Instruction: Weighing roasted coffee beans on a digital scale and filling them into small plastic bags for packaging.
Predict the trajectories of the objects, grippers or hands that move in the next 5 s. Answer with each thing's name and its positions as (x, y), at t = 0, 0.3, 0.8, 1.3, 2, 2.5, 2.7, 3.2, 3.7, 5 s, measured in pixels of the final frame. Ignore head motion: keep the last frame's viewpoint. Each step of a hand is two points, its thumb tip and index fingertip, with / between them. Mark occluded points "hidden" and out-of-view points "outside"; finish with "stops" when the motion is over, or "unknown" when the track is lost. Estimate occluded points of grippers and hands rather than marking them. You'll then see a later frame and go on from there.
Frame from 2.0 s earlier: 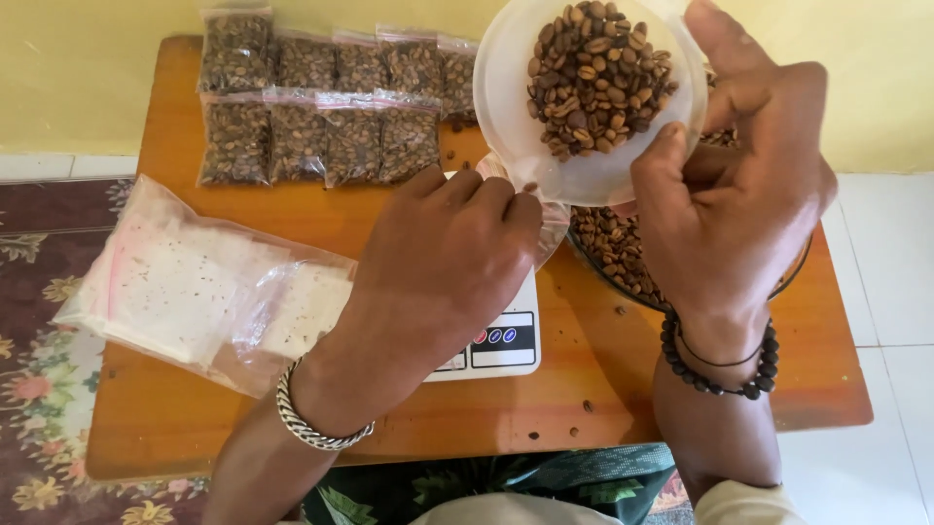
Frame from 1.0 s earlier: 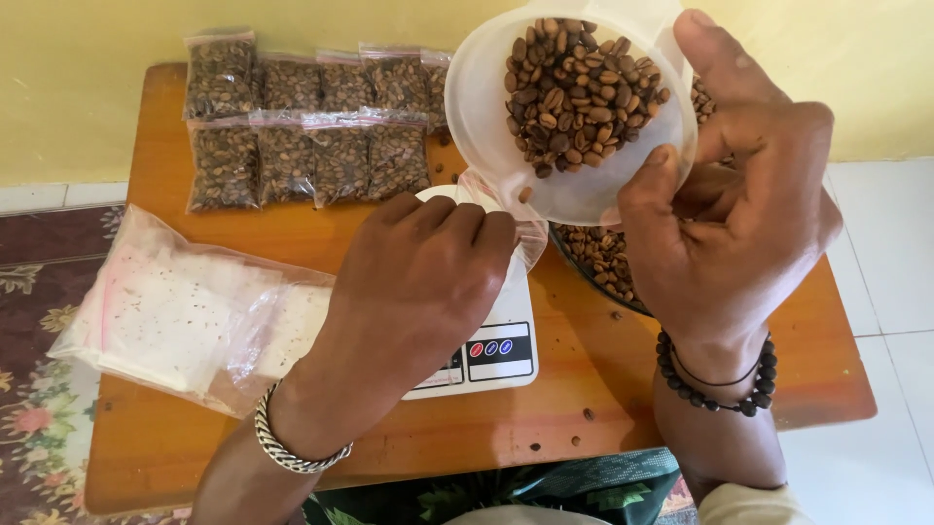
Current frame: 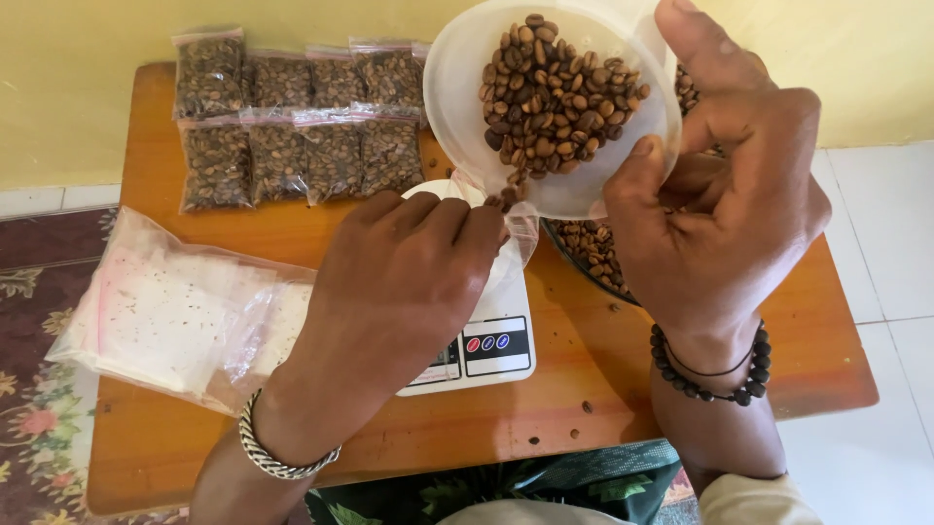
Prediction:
right hand: (666, 126)/(691, 158) (669, 130)/(697, 161) (667, 130)/(688, 165) (663, 132)/(684, 173) (661, 135)/(683, 174) (659, 134)/(685, 175) (661, 136)/(681, 171) (660, 136)/(680, 177) stops

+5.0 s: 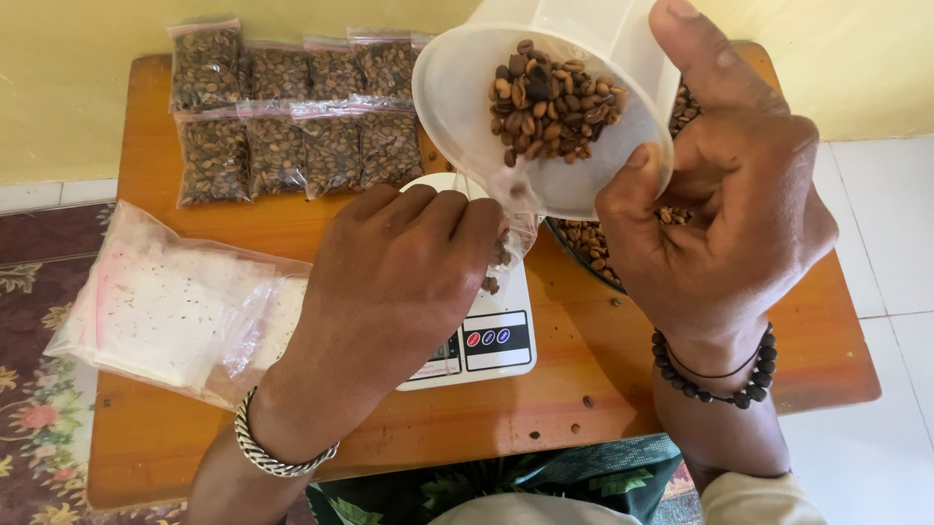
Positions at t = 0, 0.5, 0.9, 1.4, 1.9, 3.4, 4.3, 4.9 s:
translucent plastic measuring cup: (546, 99) (546, 97) (551, 97) (626, 74) (645, 75) (535, 103) (537, 106) (523, 113)
small clear zip bag: (504, 239) (504, 238) (503, 240) (492, 227) (483, 231) (495, 248) stops
left hand: (447, 223)/(456, 257) (454, 217)/(456, 255) (446, 221)/(454, 259) (455, 206)/(453, 230) (439, 229)/(450, 226) (460, 238)/(482, 220) (465, 236)/(486, 213) (460, 235)/(487, 213)
right hand: (667, 128)/(682, 172) (665, 128)/(685, 171) (674, 124)/(696, 168) (726, 79)/(764, 78) (757, 70)/(793, 72) (659, 134)/(685, 149) (675, 144)/(697, 169) (612, 213)/(662, 261)

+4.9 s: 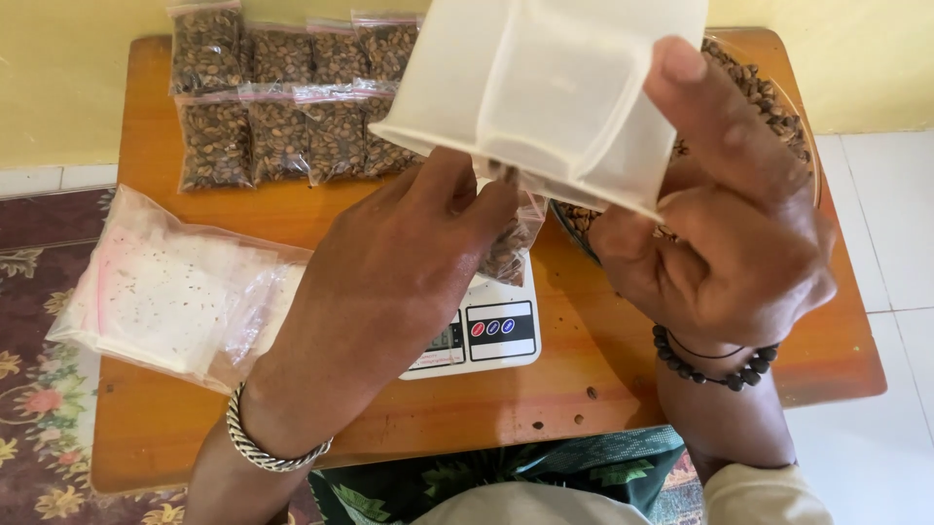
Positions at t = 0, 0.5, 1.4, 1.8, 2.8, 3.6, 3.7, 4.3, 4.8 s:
translucent plastic measuring cup: (537, 95) (631, 67) (429, 198) (435, 178) stops
small clear zip bag: (506, 238) (460, 223) (467, 229) (485, 217) (500, 232) (494, 227) (496, 225) (501, 213) (480, 241)
left hand: (467, 223)/(495, 201) (417, 216)/(413, 230) (425, 230)/(438, 228) (471, 217)/(450, 231) (453, 207)/(430, 208) (431, 207)/(418, 120) (427, 205)/(414, 118) (441, 224)/(403, 93) (510, 213)/(493, 213)
right hand: (628, 201)/(676, 251) (747, 43)/(744, 50) (483, 165)/(479, 172) (543, 279)/(508, 128) (569, 198)/(540, 170) (597, 175)/(591, 157) (602, 175)/(594, 156) (601, 168)/(596, 155) (541, 218)/(535, 194)

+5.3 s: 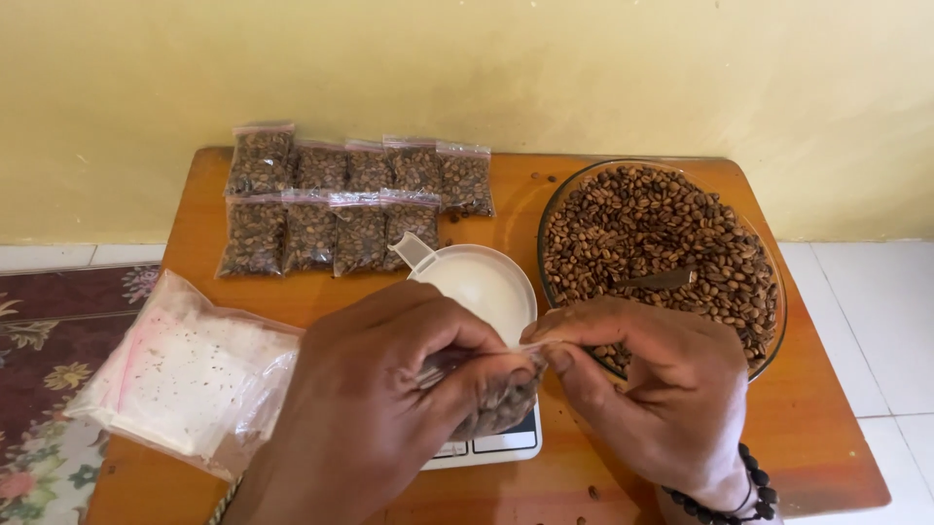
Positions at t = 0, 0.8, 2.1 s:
small clear zip bag: (501, 386) (541, 365) (528, 407)
left hand: (521, 361)/(498, 357) (482, 377)/(486, 353) (532, 388)/(480, 385)
right hand: (553, 345)/(545, 335) (618, 326)/(610, 314) (565, 368)/(560, 349)

